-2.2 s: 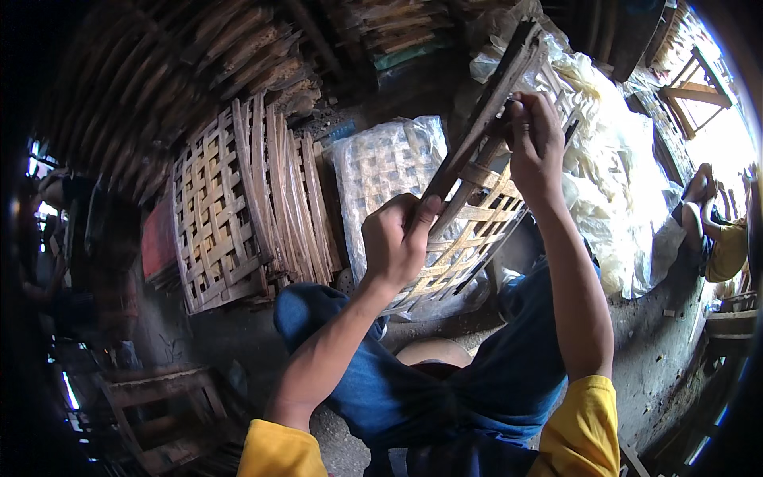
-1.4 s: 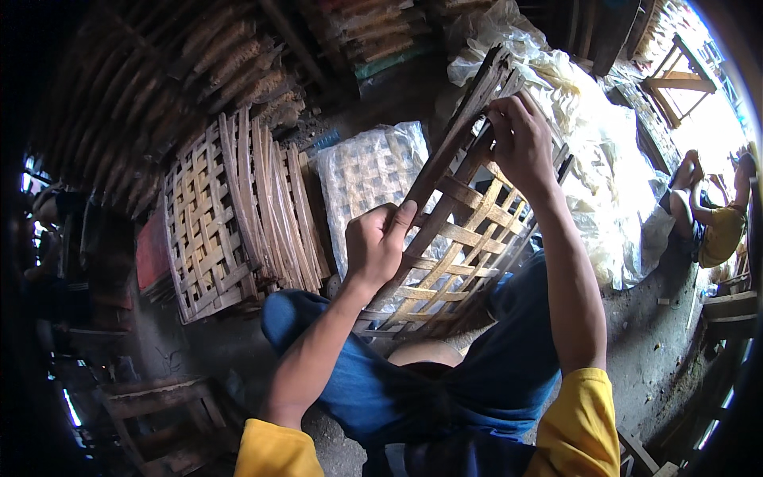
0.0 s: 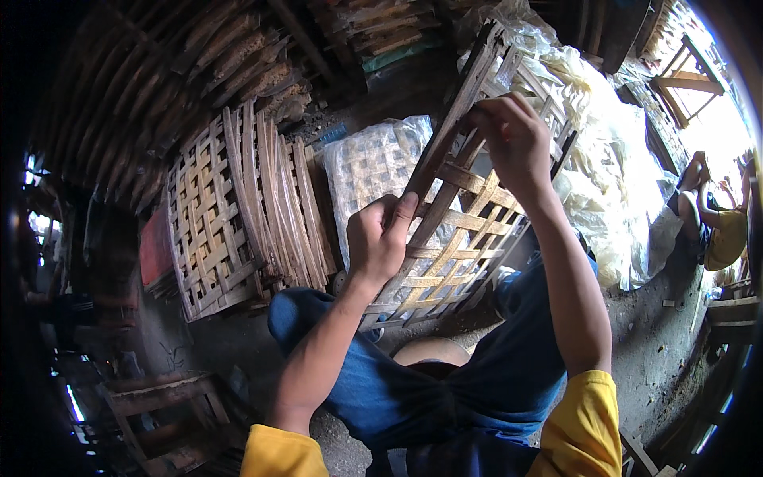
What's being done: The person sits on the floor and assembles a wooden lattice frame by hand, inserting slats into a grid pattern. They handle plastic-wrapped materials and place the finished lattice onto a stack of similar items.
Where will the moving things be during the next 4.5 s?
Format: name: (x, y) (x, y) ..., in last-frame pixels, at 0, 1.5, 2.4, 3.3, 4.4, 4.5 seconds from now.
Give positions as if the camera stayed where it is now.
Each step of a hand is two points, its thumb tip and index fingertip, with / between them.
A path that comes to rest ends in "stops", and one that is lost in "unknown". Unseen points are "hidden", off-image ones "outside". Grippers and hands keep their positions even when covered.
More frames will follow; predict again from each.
woven bamboo lattice tray: (467, 209) (471, 210) (436, 179) (402, 145) (466, 175) (468, 172)
left hand: (412, 195)/(404, 223) (420, 192)/(408, 223) (362, 177)/(368, 214) (300, 168)/(320, 169) (370, 189)/(389, 193) (373, 192)/(391, 196)
right hand: (476, 114)/(480, 105) (473, 129)/(478, 109) (605, 110)/(601, 115) (444, 180)/(446, 152) (477, 148)/(493, 86) (444, 169)/(445, 99)

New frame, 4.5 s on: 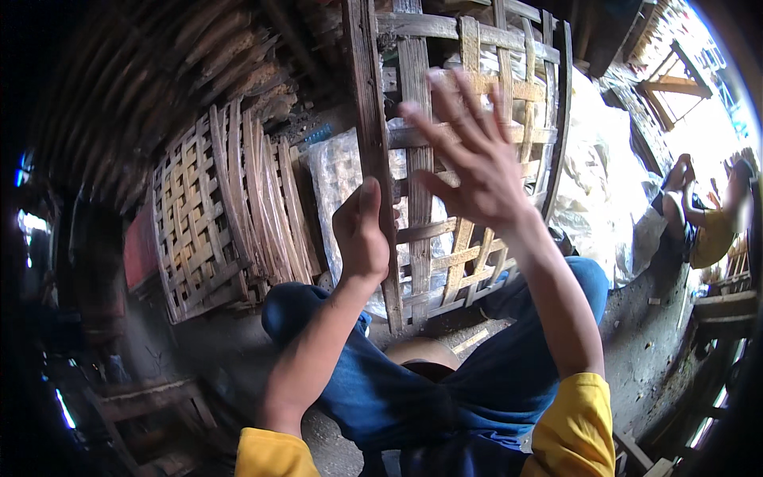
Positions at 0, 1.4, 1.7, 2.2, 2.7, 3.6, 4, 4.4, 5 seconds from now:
woven bamboo lattice tray: (459, 165) (401, 128) (412, 112) (427, 114) (420, 117) (383, 152) (392, 167) (382, 197) (385, 204)
left hand: (364, 182)/(382, 187) (365, 171)/(366, 148) (389, 193)/(387, 153) (398, 216)/(398, 152) (388, 200)/(388, 146) (311, 194)/(331, 136) (293, 140)/(306, 134) (322, 187)/(310, 181) (335, 202)/(323, 186)
right hand: (435, 160)/(440, 92) (457, 194)/(455, 153) (414, 181)/(421, 110) (533, 131)/(550, 112) (441, 150)/(439, 104) (563, 124)/(566, 121) (503, 153)/(505, 162) (455, 210)/(456, 217) (445, 224)/(454, 218)

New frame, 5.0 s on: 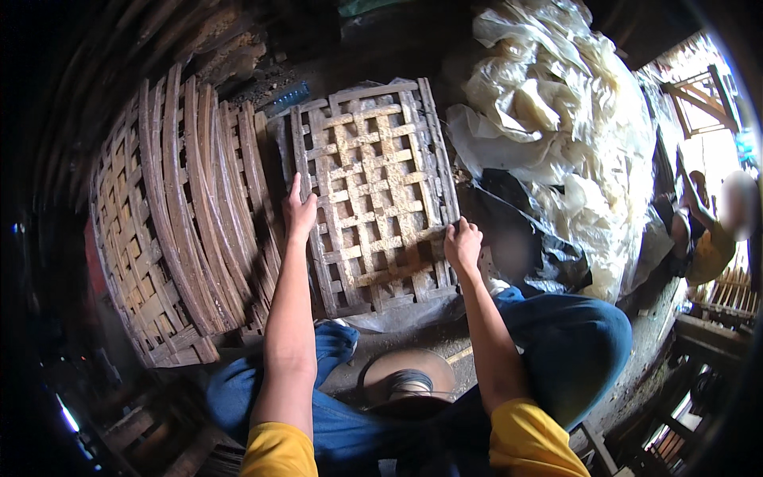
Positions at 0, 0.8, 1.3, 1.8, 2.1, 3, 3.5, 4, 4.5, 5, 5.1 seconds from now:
translucent plastic sheet: hidden hidden (580, 212) (626, 181) (672, 132) (469, 149) (509, 165) (524, 228) (464, 222) (472, 205) (473, 199)
left hand: (312, 195)/(296, 173) (313, 242)/(298, 217) (306, 247)/(294, 221) (312, 236)/(296, 214) (346, 168)/(326, 127) (322, 148)/(319, 140) (375, 130)/(364, 86) (498, 174)/(489, 154) (399, 152)/(405, 130) (322, 107)/(324, 82) (294, 97)/(296, 73)
right hand: (448, 227)/(459, 220) (469, 212)/(486, 191) (574, 217)/(590, 229) (634, 194)/(628, 199) (724, 173)/(717, 161) (609, 120)/(582, 106) (640, 151)/(623, 151) (574, 222)/(580, 180) (529, 219)/(536, 196) (574, 209)/(575, 197) (597, 193)/(599, 183)

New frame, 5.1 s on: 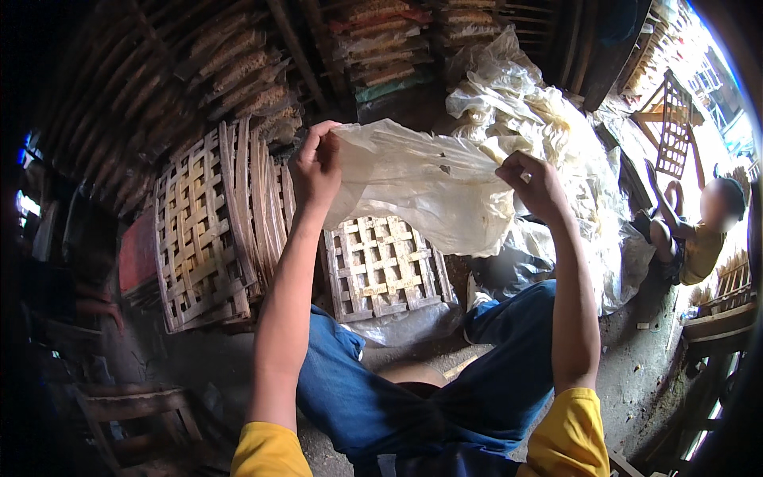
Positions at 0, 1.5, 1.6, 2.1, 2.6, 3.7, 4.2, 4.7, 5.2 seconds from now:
translucent plastic sheet: (417, 185) (330, 116) (323, 108) (339, 200) (384, 232) (381, 239) (379, 232) (371, 219) (377, 225)
left hand: (335, 135)/(336, 126) (219, 87)/(221, 67) (223, 96)/(220, 76) (377, 255)/(387, 238) (354, 273)/(329, 260) (332, 293)/(324, 294) (389, 297)/(359, 283) stops
right hand: (498, 174)/(503, 171) (456, 113)/(453, 104) (439, 117)/(442, 98) (406, 195)/(416, 208) (435, 262)/(441, 265) (452, 264)/(458, 263) (366, 287)/(348, 276) (354, 147)/(346, 128) (411, 155)/(404, 142)

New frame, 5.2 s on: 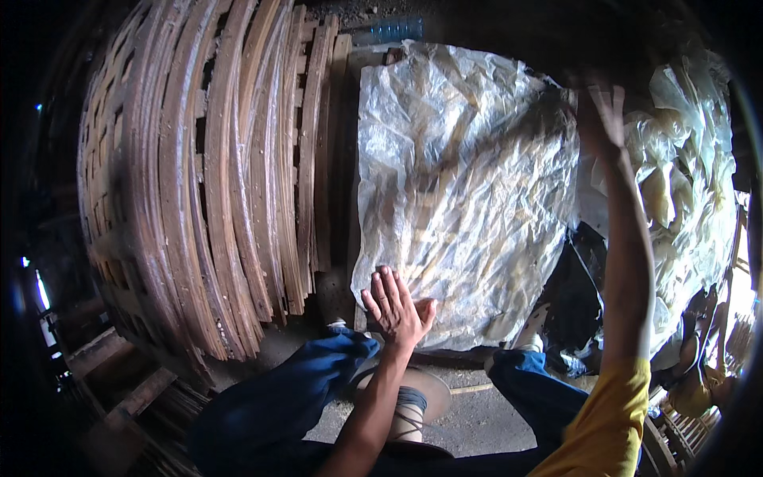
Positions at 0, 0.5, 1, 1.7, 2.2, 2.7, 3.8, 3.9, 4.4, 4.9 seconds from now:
left hand: (433, 301)/(393, 274) (433, 300)/(394, 272) (436, 300)/(398, 272) (368, 258)/(338, 241) (375, 249)/(352, 240) (373, 260)/(362, 248) (365, 298)/(337, 281) (364, 294)/(357, 284) (350, 278)/(374, 270) (353, 280)/(365, 280)
right hand: (562, 109)/(562, 81) (468, 170)/(457, 129) (429, 260)/(408, 239) (547, 266)/(537, 263) (530, 271)/(516, 271) (527, 292)/(544, 272) (496, 308)/(502, 299) (498, 300)/(496, 293) (526, 302)/(507, 285) (526, 297)/(507, 281)

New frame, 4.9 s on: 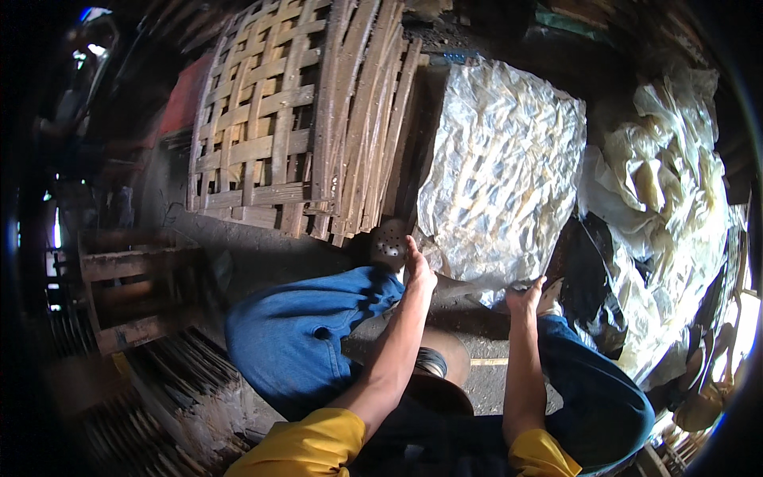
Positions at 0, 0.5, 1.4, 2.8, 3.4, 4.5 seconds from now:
translucent plastic sheet: (503, 174) (503, 169) (513, 202) stops
woven bamboo lattice tray: (260, 110) (260, 110) (255, 100) hidden hidden (667, 198)
left hand: (404, 235)/(409, 246) (414, 234)/(410, 239) (354, 118)/(312, 93) unknown
right hand: (545, 274)/(529, 261) (547, 270)/(526, 263) (702, 217)/(686, 186) (730, 231)/(720, 198) (740, 304)/(725, 266) (725, 242)/(705, 232)

